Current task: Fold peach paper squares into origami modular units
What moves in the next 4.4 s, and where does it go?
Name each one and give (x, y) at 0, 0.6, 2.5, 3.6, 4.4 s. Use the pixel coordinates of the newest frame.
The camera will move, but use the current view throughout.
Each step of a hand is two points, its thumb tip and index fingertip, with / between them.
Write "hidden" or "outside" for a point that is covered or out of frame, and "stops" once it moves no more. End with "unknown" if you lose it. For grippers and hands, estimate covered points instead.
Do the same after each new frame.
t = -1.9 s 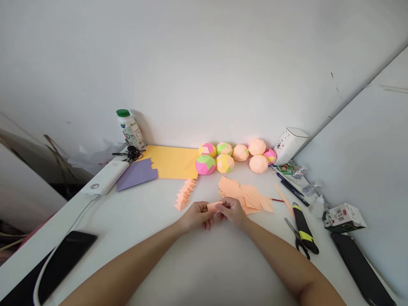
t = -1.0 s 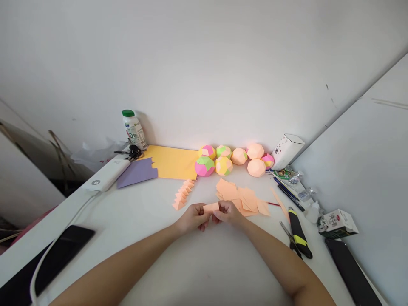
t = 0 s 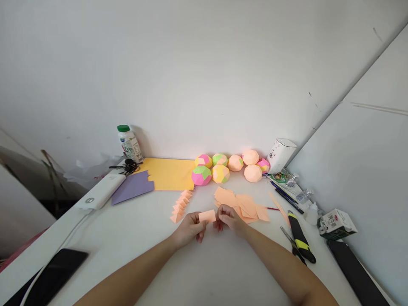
left hand: (210, 222)/(206, 229) (212, 225)/(209, 226) (211, 219)/(209, 224) (207, 211)/(207, 220) (210, 216)/(208, 218)
right hand: (217, 219)/(218, 219) (213, 225)/(210, 226) unknown

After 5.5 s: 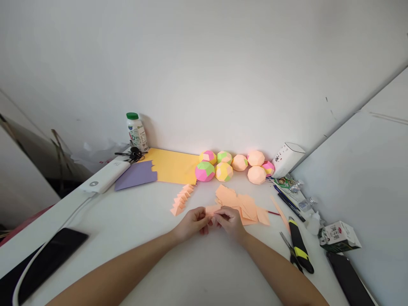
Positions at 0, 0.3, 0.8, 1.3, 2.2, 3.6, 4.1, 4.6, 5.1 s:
right hand: (215, 215)/(214, 218) (214, 215)/(218, 201) (214, 212)/(213, 216) (216, 209)/(215, 220) (213, 214)/(211, 218) stops

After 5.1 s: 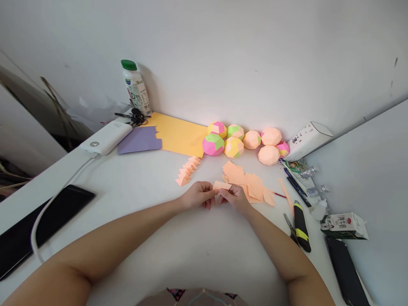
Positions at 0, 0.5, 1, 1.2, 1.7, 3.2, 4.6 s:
right hand: (221, 189)/(219, 194) (221, 191)/(219, 195) (221, 189)/(227, 196) (221, 189)/(227, 197) (221, 190)/(226, 197) (221, 193)/(219, 195) (226, 186)/(222, 193)

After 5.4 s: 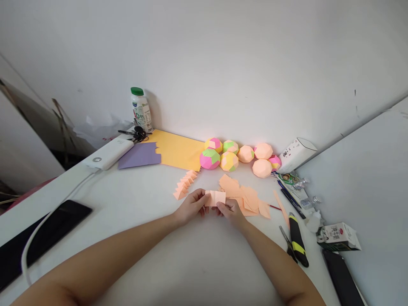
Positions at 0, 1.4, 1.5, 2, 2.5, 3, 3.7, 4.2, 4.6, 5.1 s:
left hand: (211, 195)/(208, 202) (213, 195)/(212, 205) (213, 198)/(214, 204) (215, 200)/(214, 205) (216, 203)/(214, 205) (216, 202)/(213, 207) stops
right hand: (218, 202)/(214, 210) (216, 206)/(214, 209) (217, 204)/(215, 207) (219, 203)/(218, 206) (217, 205)/(216, 207) (218, 203)/(218, 204) (218, 203)/(219, 204) (218, 201)/(222, 194) (218, 200)/(217, 205) (217, 200)/(216, 205)

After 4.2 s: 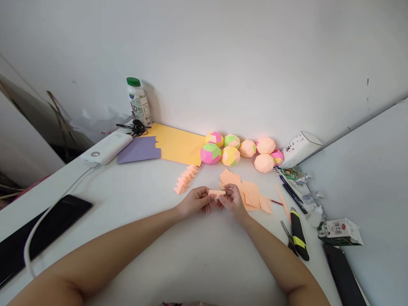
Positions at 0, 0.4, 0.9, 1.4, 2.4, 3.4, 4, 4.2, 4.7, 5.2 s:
right hand: (220, 196)/(224, 189) (219, 195)/(218, 201) (219, 195)/(218, 200) (219, 196)/(217, 199) (217, 196)/(216, 195) (218, 196)/(216, 197) (217, 202)/(217, 201) (221, 201)/(222, 201) (216, 201)/(216, 203) (222, 199)/(221, 202)

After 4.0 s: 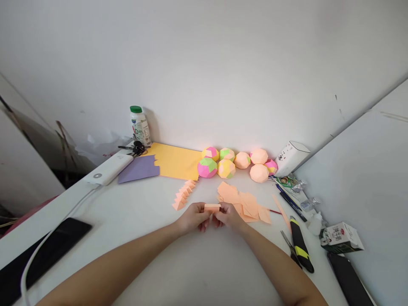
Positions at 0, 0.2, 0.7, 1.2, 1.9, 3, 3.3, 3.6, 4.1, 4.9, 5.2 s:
small peach paper square: (212, 207) (212, 207) (212, 208) (218, 206) (214, 208) (213, 208) (214, 209) (213, 211) stops
left hand: (213, 212)/(209, 217) (213, 211)/(208, 214) (213, 213)/(210, 217) (212, 207)/(209, 209) (214, 208)/(208, 215) (208, 202)/(207, 211) (213, 211)/(209, 212) (213, 213)/(212, 207) (210, 209)/(210, 214) (208, 208)/(212, 209) (212, 213)/(215, 204)
right hand: (215, 215)/(214, 214) (218, 213)/(219, 213) (213, 214)/(213, 216) (219, 211)/(218, 215) (218, 214)/(217, 206) (216, 211)/(222, 216) (216, 211)/(218, 213) (216, 211)/(219, 214) stops

